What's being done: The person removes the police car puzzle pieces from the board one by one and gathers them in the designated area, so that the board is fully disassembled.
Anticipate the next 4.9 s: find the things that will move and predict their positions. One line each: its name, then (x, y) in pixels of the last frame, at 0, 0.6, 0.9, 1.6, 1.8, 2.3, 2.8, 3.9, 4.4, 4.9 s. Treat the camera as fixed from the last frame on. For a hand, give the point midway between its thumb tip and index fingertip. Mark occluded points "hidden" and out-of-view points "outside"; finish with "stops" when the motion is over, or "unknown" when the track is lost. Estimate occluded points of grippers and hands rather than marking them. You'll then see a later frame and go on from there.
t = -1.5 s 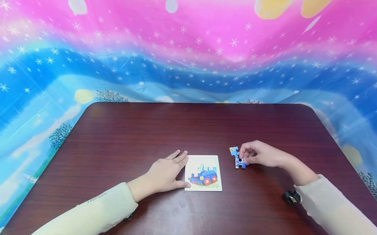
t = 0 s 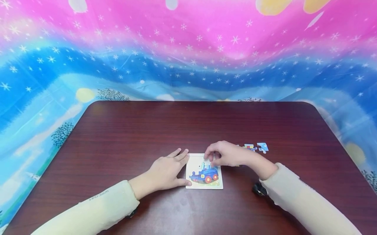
puzzle piece with car window and door: (204, 170) (204, 169) (204, 169) (203, 168) (204, 168) (205, 166) (212, 162) (241, 155) (254, 156) (255, 160)
right hand: (211, 164) (207, 168) (207, 168) (207, 166) (207, 165) (208, 164) (215, 159) (246, 153) (258, 151) (257, 154)

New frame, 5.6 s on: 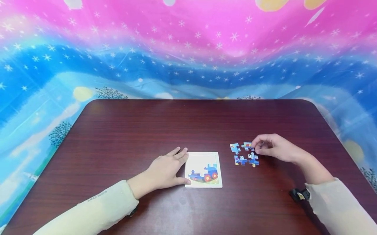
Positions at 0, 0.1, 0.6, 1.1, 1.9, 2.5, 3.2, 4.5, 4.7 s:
blue puzzle piece with car rear: (212, 168) (212, 168) (212, 168) (212, 168) (212, 168) (211, 168) (212, 167) (222, 161) (228, 160)
right hand: (256, 150) (252, 151) (229, 156) (213, 167) (211, 173) (211, 173) (210, 168) (222, 159) (228, 157)

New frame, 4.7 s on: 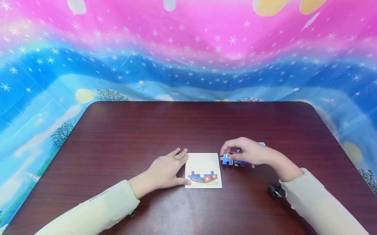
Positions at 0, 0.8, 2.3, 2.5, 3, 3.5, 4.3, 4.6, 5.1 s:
blue puzzle piece with car rear: (227, 160) (253, 157) (267, 159) stops
right hand: (227, 158) (251, 154) (266, 156) (268, 155) (265, 152) (236, 151) (202, 168) (198, 173) (198, 176)

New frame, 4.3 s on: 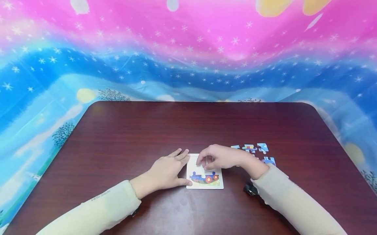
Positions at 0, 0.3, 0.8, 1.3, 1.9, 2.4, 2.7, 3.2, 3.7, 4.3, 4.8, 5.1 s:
corner puzzle piece with front bumper: (195, 180) (195, 180) (195, 179) (195, 179) (195, 179) (195, 178) (195, 178) (195, 177) (204, 175) (221, 169) (233, 168) (241, 172)
right hand: (203, 169) (199, 174) (199, 176) (200, 176) (200, 176) (199, 175) (200, 175) (199, 173) (207, 171) (224, 165) (237, 164) (244, 168)

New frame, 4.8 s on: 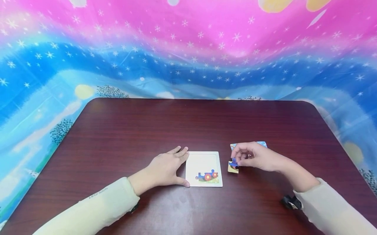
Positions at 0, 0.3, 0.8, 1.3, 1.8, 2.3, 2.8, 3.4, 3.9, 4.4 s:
corner puzzle piece with front bumper: (233, 166) (241, 170) (246, 175) stops
right hand: (237, 162) (244, 166) (249, 171) (249, 166) (230, 165) (212, 171) (212, 176) (213, 177) (210, 177) (209, 178)

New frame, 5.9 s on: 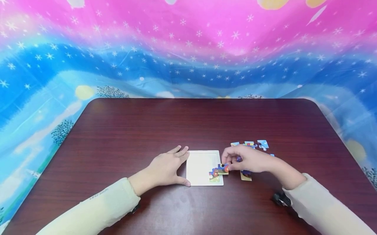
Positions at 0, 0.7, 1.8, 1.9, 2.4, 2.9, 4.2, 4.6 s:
edge puzzle piece with red wheel: (223, 170) (248, 166) (263, 175) stops
right hand: (227, 168) (253, 164) (268, 173) (268, 172) (266, 166) (239, 163) (216, 172) (217, 172)

